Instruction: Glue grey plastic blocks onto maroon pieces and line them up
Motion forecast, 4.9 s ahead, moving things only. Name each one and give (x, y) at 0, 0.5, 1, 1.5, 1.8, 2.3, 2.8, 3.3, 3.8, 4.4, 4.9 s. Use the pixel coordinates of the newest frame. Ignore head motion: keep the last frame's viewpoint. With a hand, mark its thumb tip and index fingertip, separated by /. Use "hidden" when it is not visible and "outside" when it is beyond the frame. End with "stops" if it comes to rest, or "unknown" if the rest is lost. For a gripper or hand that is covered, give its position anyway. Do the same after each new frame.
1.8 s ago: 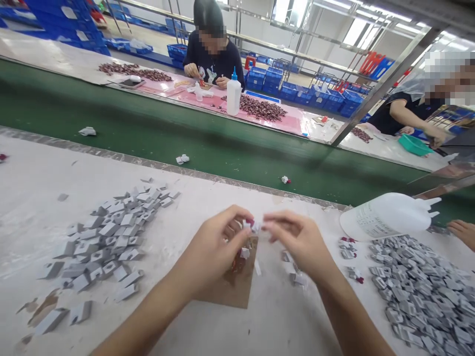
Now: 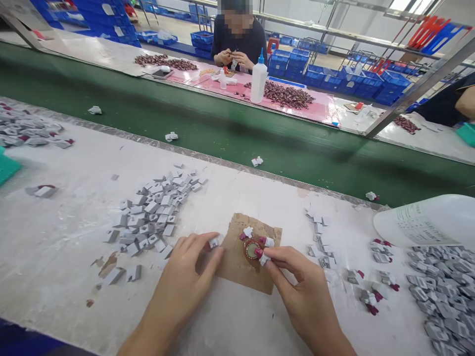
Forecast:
maroon and grey plastic piece: (262, 256) (269, 257) (279, 268) (281, 281) (289, 283) (327, 286) (326, 281) (315, 275) (284, 166) (282, 157) (282, 157)
maroon and grey plastic piece: (371, 196) (371, 196) (371, 196) (371, 196) (371, 196) (371, 196) (371, 196) (371, 196) (287, 168) (292, 209) (300, 280)
grey plastic block: (214, 242) (219, 240) (220, 237) (215, 249) (219, 250) (264, 253) (272, 261) (276, 260) hidden hidden hidden
left hand: (219, 246)/(221, 238) (216, 244)/(220, 241) (220, 242)/(228, 230) (215, 249)/(223, 244) (230, 250)/(226, 249) (272, 258)/(275, 253) (279, 265)/(284, 258) (277, 265)/(287, 267) (272, 168)/(269, 166) (260, 179)/(261, 172) (218, 194)/(218, 190)
right hand: (270, 260)/(260, 257) (272, 260)/(266, 256) (283, 265)/(276, 258) (284, 272)/(277, 266) (283, 272)/(276, 266) (295, 269)/(290, 258) (290, 270)/(285, 263) (289, 271)/(286, 266) (281, 162)/(284, 158) unknown

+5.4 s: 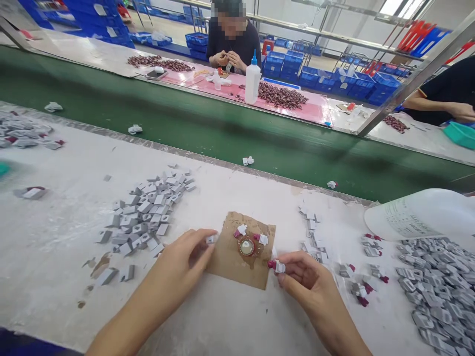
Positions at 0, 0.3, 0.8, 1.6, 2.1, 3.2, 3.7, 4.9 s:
maroon and grey plastic piece: (277, 265) (274, 266) (253, 254) (262, 251) (249, 191) (201, 145) stops
maroon and grey plastic piece: (332, 184) (332, 184) (332, 184) (332, 184) (285, 169) (288, 264) (258, 251) (273, 247)
grey plastic block: (211, 239) (211, 239) (214, 243) (253, 248) hidden hidden hidden hidden
grey plastic block: hidden hidden hidden hidden hidden hidden (208, 231) (260, 246)
left hand: (213, 241)/(217, 238) (211, 243)/(214, 238) (218, 248)/(217, 242) (261, 251)/(267, 243) (253, 194)/(253, 193) (187, 192)/(190, 189) (208, 233)/(210, 233) (266, 248)/(271, 244)
right hand: (276, 272)/(278, 266) (278, 268)/(278, 269) (259, 258)/(251, 248) (266, 256)/(263, 244) (279, 181)/(274, 170) (289, 271)/(289, 269) (261, 256)/(256, 251) (275, 249)/(268, 237)

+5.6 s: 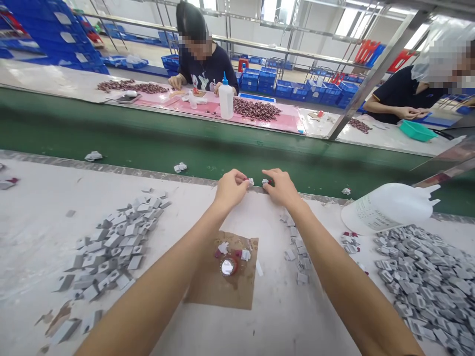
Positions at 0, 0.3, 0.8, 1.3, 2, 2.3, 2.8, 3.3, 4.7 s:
maroon and grey plastic piece: (249, 182) (262, 180) (88, 171) stops
maroon and grey plastic piece: (265, 182) (277, 188) hidden hidden (221, 275) (229, 266) (228, 272) (233, 263) (211, 183)
grey plastic block: hidden hidden hidden (134, 305) (177, 294) (219, 267) (234, 264) (240, 260) hidden
left hand: (250, 180)/(248, 180) (261, 177)/(256, 173) (153, 271)/(147, 270) (144, 306)/(142, 302) (182, 298)/(183, 288) (224, 271)/(228, 263) (241, 268)/(247, 257) (245, 259)/(252, 257) (136, 289)/(130, 285)
right hand: (262, 178)/(262, 173) (273, 191)/(271, 191) unknown

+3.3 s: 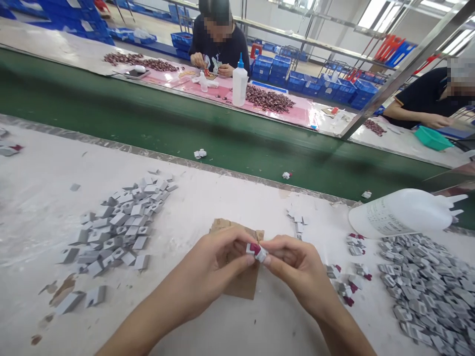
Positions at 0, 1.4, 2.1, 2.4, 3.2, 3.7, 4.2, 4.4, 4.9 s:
maroon and grey plastic piece: (258, 251) (89, 127) stops
maroon and grey plastic piece: (286, 175) hidden (235, 266) (237, 264) (254, 260) (253, 265) (269, 264) (270, 260) (263, 248)
grey plastic block: hidden (137, 266) (165, 273) (177, 277) (243, 254) (248, 257) (263, 262) (264, 260) (263, 250)
left hand: (256, 248)/(263, 247) (142, 266)/(136, 261) (169, 281)/(181, 270) (179, 278)/(186, 264) (248, 258)/(251, 251) (255, 258)/(263, 253) (271, 266)/(275, 265) (276, 266)/(278, 264) (276, 256)/(277, 255)

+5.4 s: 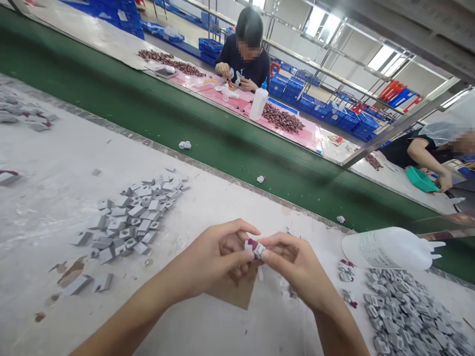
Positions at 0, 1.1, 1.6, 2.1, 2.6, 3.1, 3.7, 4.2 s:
maroon and grey plastic piece: (256, 247) (158, 131) stops
maroon and grey plastic piece: (260, 179) hidden (275, 290) (257, 274) (255, 270) (271, 265) (268, 272) (253, 192)
maroon and grey plastic piece: (341, 219) (341, 219) (341, 219) (341, 219) (341, 219) (341, 219) (341, 219) (263, 182)
grey plastic block: hidden hidden (182, 227) (198, 254) (220, 253) (243, 255) (251, 263) hidden
left hand: (258, 249)/(261, 243) (184, 212)/(180, 207) (181, 232)/(178, 231) (199, 255)/(204, 252) (226, 256)/(222, 249) (248, 261)/(248, 254) (258, 264)/(264, 261) (247, 194)/(248, 192)

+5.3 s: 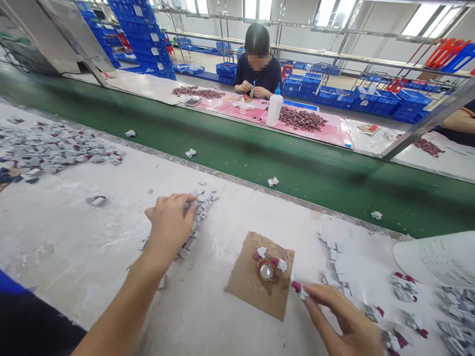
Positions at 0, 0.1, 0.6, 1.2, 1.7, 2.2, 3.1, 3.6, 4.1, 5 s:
maroon and grey plastic piece: (300, 289) (289, 287) (274, 280) (294, 272) (303, 276) (297, 209) (278, 182) stops
maroon and grey plastic piece: (376, 215) (376, 215) (376, 215) (376, 215) (376, 215) (376, 215) (337, 266) (313, 297) (282, 276) (298, 270)
grey plastic block: hidden (200, 201) (235, 250) (276, 261) (286, 266) hidden hidden hidden hidden hidden
grey plastic block: hidden hidden hidden hidden hidden hidden hidden hidden (229, 244) (276, 256)
left hand: (193, 202)/(199, 201) (200, 203)/(203, 202) (236, 255)/(240, 250) (278, 264)/(282, 262) (291, 269)/(299, 271) (289, 209)/(291, 209) (199, 220)/(207, 215) (217, 246)/(226, 242) (232, 247)/(234, 240) (285, 261)/(289, 257)
right hand: (304, 298)/(298, 293) (297, 292)/(291, 288) (285, 286)/(277, 281) (301, 272)/(294, 264) (302, 275)/(295, 265) (316, 207)/(314, 200) unknown

